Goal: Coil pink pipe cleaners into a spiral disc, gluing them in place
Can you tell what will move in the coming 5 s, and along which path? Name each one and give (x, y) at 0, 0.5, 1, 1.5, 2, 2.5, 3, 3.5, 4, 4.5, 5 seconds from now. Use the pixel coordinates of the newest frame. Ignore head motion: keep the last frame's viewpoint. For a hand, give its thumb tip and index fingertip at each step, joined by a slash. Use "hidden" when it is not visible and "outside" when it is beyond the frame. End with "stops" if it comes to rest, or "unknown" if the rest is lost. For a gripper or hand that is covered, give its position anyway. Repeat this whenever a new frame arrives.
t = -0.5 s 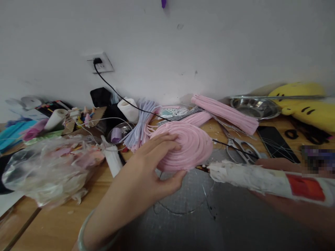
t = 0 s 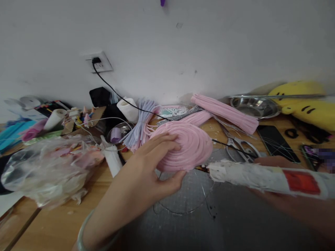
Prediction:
white hot glue gun: (276, 180) (279, 174) (288, 156) (271, 161) (272, 160) (269, 129) (243, 140) (248, 138) stops
left hand: (177, 166)/(180, 146) (177, 168)/(180, 147) (176, 167)/(180, 147) (176, 166)/(181, 146) (176, 167)/(181, 146) (176, 167)/(180, 147) (176, 171)/(181, 150) (179, 172)/(182, 150) (182, 175)/(181, 150) (180, 172)/(180, 148) (181, 169)/(181, 145)
right hand: (245, 178)/(244, 171) (252, 176)/(251, 174) (260, 165)/(259, 158) (248, 169)/(244, 158) (251, 168)/(248, 164) (252, 146)/(271, 155) (242, 142)/(240, 142) (225, 162)/(211, 161) (221, 163)/(209, 161) (213, 172)/(208, 177) (211, 167)/(208, 175)

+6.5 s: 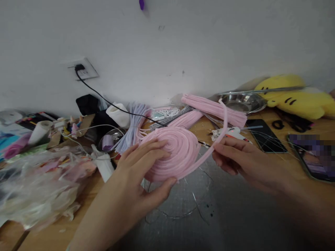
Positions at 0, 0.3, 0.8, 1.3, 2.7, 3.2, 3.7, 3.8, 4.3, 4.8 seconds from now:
pink pipe cleaner spiral disc on wire frame: (169, 153) (170, 153) (170, 153) (171, 153) (168, 151) (153, 169) (157, 236) (157, 180) (149, 152) (145, 158)
left hand: (171, 174)/(171, 150) (171, 175)/(172, 152) (171, 175)/(172, 154) (174, 177)/(174, 155) outside/(165, 167) unknown
right hand: (210, 145)/(219, 160) (216, 156)/(222, 163) (205, 150)/(209, 157) (202, 143)/(200, 151) (197, 134)/(208, 151) (185, 157)/(192, 171) unknown

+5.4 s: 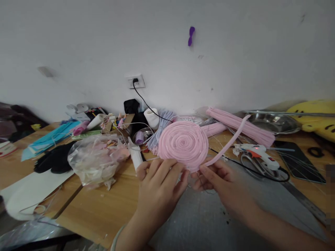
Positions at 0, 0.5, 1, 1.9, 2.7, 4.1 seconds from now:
pink pipe cleaner spiral disc on wire frame: (183, 146) (184, 146) (184, 147) (192, 155) (178, 159) (173, 172)
left hand: (184, 169)/(184, 171) (167, 186)/(176, 183) (197, 188)/(199, 173) (184, 181)/(185, 197) (166, 185)/(170, 192) outside/(185, 240)
right hand: (200, 165)/(197, 169) (200, 163)/(197, 167) (198, 165)/(199, 168) (216, 167)/(218, 172) (204, 173)/(204, 180) (215, 180)/(214, 191)

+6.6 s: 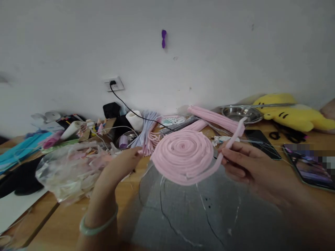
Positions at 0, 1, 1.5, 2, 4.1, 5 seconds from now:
pink pipe cleaner spiral disc on wire frame: (183, 156) (173, 142) (173, 140) (172, 146) (171, 141) (171, 141)
white hot glue gun: (225, 140) (225, 140) (225, 140) (225, 140) hidden (242, 145)
left hand: (142, 144)/(139, 144) (180, 165)/(185, 161) (178, 161)/(183, 160) (178, 170)/(182, 171) (174, 160)/(178, 166) (173, 161)/(176, 166)
right hand: (219, 148)/(223, 159) (211, 140)/(214, 146) unknown

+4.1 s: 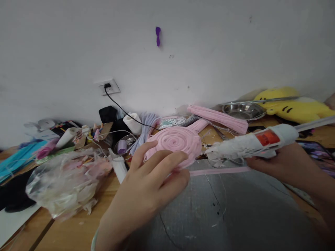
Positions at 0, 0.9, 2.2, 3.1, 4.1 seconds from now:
pink pipe cleaner spiral disc on wire frame: (173, 146) (173, 146) (172, 146) (174, 151) (172, 159)
white hot glue gun: hidden (253, 146) (228, 140) stops
left hand: (178, 168)/(183, 174) (177, 169)/(180, 175) (176, 170)/(178, 176) (183, 171)/(181, 170) (163, 186)/(169, 184)

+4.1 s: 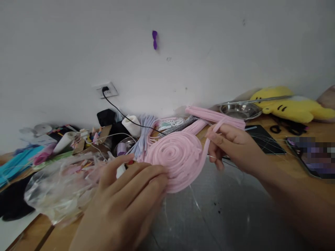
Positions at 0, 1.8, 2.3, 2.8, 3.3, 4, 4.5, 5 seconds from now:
pink pipe cleaner spiral disc on wire frame: (173, 160) (170, 145) (169, 147) (168, 144) (169, 144) (173, 132) (172, 136) (178, 141)
left hand: (165, 187)/(171, 185) (157, 165)/(176, 155) unknown
right hand: (205, 132)/(212, 143) (205, 159)/(206, 163) (197, 152)/(197, 155) (194, 151)/(195, 153) (195, 150)/(195, 152) (202, 139)/(202, 143) (231, 149)/(235, 150) (226, 136)/(229, 140)

